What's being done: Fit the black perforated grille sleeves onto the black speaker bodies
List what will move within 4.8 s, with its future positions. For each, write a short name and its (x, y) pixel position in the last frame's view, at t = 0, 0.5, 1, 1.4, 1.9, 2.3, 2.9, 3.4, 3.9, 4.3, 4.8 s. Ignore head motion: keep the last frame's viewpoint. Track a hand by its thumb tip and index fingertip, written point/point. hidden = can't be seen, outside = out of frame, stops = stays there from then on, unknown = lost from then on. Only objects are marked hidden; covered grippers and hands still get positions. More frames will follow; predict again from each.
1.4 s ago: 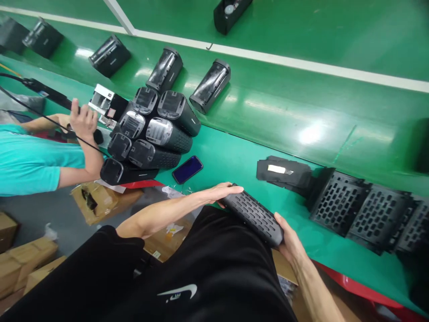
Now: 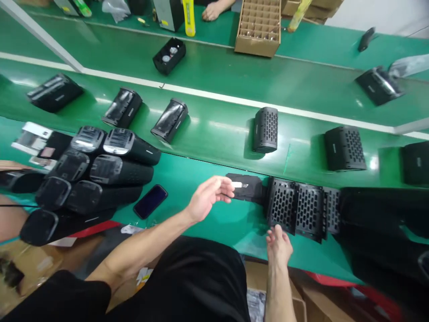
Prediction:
black perforated grille sleeve: (282, 205) (218, 219) (213, 212) stops
black mesh cloth: (249, 189) (249, 189) (249, 189) (246, 188) (244, 186) (248, 189) (260, 210) (245, 217) (229, 225) (226, 227) (223, 220)
small white-handled blade: (237, 184) (237, 184) (236, 186) (236, 178) hidden hidden (220, 176) (236, 188) stops
left hand: (220, 184)/(226, 187) (207, 204)/(207, 205) (229, 187)/(228, 185) (233, 182)/(230, 179) (232, 185)/(227, 176) (230, 182)/(228, 184) (219, 179)/(218, 174) (243, 205)/(246, 192) (234, 222)/(233, 217) (224, 223)/(221, 211) (214, 214)/(218, 214)
right hand: (278, 226)/(281, 234) (236, 227)/(240, 234) (232, 190)/(235, 195) (239, 190)/(237, 194) (241, 188)/(240, 194) (264, 185)/(261, 189) (280, 208)/(279, 210) (255, 208)/(252, 208) (234, 219)/(236, 213) (242, 225)/(240, 218) (238, 222)/(237, 219)

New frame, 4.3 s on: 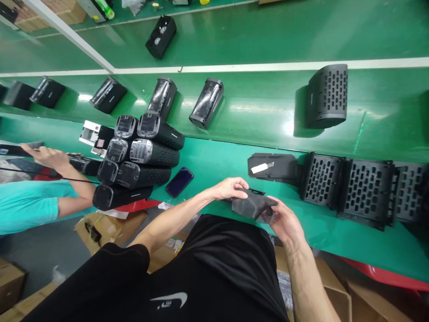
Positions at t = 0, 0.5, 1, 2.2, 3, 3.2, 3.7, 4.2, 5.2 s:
black perforated grille sleeve: (255, 193) (255, 193) (243, 194) (243, 200) (239, 196) (239, 196) (239, 194) (237, 193) (239, 187)
left hand: (250, 200)/(247, 190) (239, 192)/(244, 193) (228, 188)/(228, 178) (233, 185)/(237, 180) (234, 186)/(239, 179) (234, 187)/(238, 180) (231, 192)/(239, 179) (235, 185)/(238, 178) (232, 187)/(237, 176)
right hand: (271, 203)/(268, 198) (266, 201)/(265, 199) (261, 201)/(268, 195) (275, 198)/(280, 200) (276, 196)/(282, 199) (276, 196)/(283, 199) (275, 196)/(283, 198) (274, 194)/(281, 197) (277, 194)/(281, 193)

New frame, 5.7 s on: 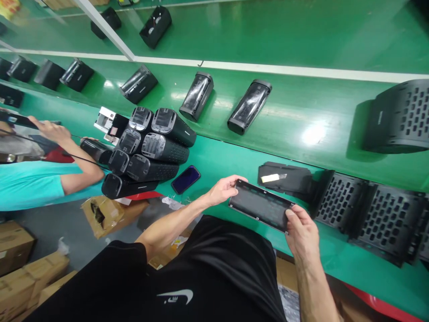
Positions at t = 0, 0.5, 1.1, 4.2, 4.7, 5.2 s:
black speaker body: (249, 106) (249, 106) (249, 106) (263, 181) (254, 187) (267, 196)
black perforated grille sleeve: (261, 205) (259, 204) (254, 208) (246, 166) (258, 195) (267, 187)
black mesh cloth: (260, 206) (258, 205) (254, 209) (247, 166) hidden hidden
left hand: (239, 195)/(247, 183) (236, 193)/(246, 182) (239, 169)/(250, 191) (233, 156)/(264, 160) (255, 168)/(277, 161) (264, 172)/(287, 166)
right hand: (287, 210)/(290, 208) (285, 209)/(290, 206) (284, 201)/(284, 199) (282, 177)/(320, 140) (276, 177)/(317, 138) (292, 183)/(330, 144)

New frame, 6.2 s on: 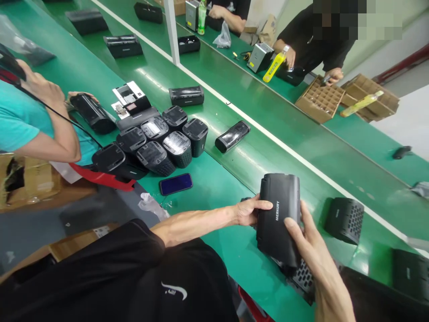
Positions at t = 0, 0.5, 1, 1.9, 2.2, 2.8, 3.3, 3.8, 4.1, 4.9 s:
black speaker body: (280, 219) (289, 229) (290, 247) (268, 259) (255, 258) (246, 268) (241, 260) (235, 244) (232, 241) (275, 195)
black perforated grille sleeve: (260, 224) (269, 236) (274, 256) (277, 240) (249, 272) (241, 281) (236, 269) (236, 247) (234, 239) (280, 192)
left hand: (270, 206)/(277, 199) (260, 195)/(266, 177) (261, 211)/(271, 187) (248, 214)/(260, 235) (223, 243)/(230, 211) (218, 251)/(227, 225) (220, 238)/(222, 219) (226, 220)/(221, 212) (228, 216)/(220, 214) (258, 180)/(260, 171)
right hand: (286, 223)/(304, 206) (282, 249)/(311, 240) (280, 265)/(308, 250) (279, 283)/(296, 237) (256, 282)/(269, 259) (241, 295)/(254, 273) (248, 276)/(250, 264) (248, 253)/(247, 248) (244, 247)/(239, 248) (273, 219)/(267, 211)

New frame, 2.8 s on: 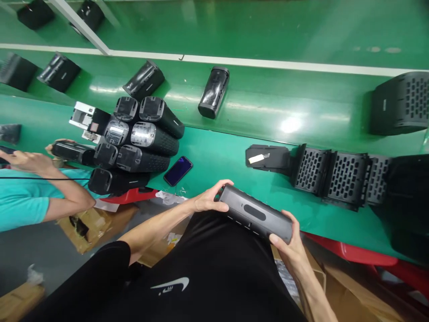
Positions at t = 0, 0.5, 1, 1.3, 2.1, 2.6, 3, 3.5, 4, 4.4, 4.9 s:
black speaker body: (255, 214) (249, 207) (243, 194) (240, 191) (262, 110) (275, 94) (299, 63) (311, 72) stops
black perforated grille sleeve: (250, 228) (243, 217) (242, 195) (240, 188) (263, 103) (278, 85) (304, 58) (317, 65) stops
black perforated grille sleeve: (310, 170) (310, 170) (310, 170) (310, 170) (310, 170) (310, 170) (310, 170) (310, 170) (310, 161) (322, 162) (239, 176)
left hand: (229, 211)/(233, 184) (230, 199)/(230, 181) (234, 180)/(230, 175) (233, 175)/(229, 178) (244, 124)/(246, 113) (237, 125)/(243, 111) (261, 108)/(258, 102) (245, 164)/(244, 166) (265, 167)/(262, 169) (292, 164)/(284, 168) (231, 170)/(226, 174)
right hand: (270, 234)/(281, 211) (271, 217)/(275, 205) (266, 197)/(268, 193) (262, 194)/(261, 196) (279, 154)/(273, 150) (286, 151)/(294, 139) (300, 97)/(297, 104) (297, 171)/(298, 176) (297, 173)/(298, 173) (337, 170)/(327, 176) (246, 187)/(247, 191)

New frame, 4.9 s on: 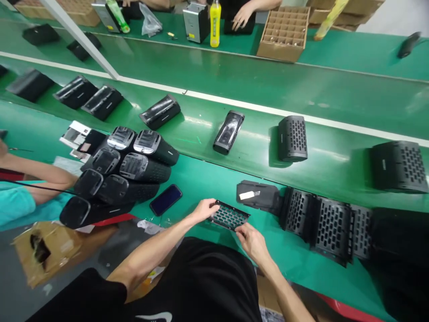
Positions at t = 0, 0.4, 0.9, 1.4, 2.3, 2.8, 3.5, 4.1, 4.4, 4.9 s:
black mesh cloth: (263, 196) (263, 196) (259, 193) (268, 202) (245, 194) (252, 199) (238, 231) (236, 222) (230, 225) (232, 223)
small white-handled blade: (249, 195) (249, 193) (227, 180) (225, 177) (225, 175) (241, 185) stops
left hand: (221, 206)/(216, 210) (242, 201)/(242, 196) (227, 186)/(226, 183) (242, 188)/(240, 189) (224, 181)/(223, 176) (240, 191)/(239, 183) (235, 208)/(228, 213) (230, 210)/(226, 221) (233, 213)/(235, 219) (226, 213)/(227, 214)
right hand: (236, 228)/(236, 232) (251, 198)/(252, 201) (261, 197)/(259, 200) (286, 213)/(284, 217) (246, 196)/(247, 192) (255, 202)/(256, 200) (246, 227)/(248, 216) (239, 223)/(242, 214) (249, 228)/(251, 224) (242, 226)/(240, 226)

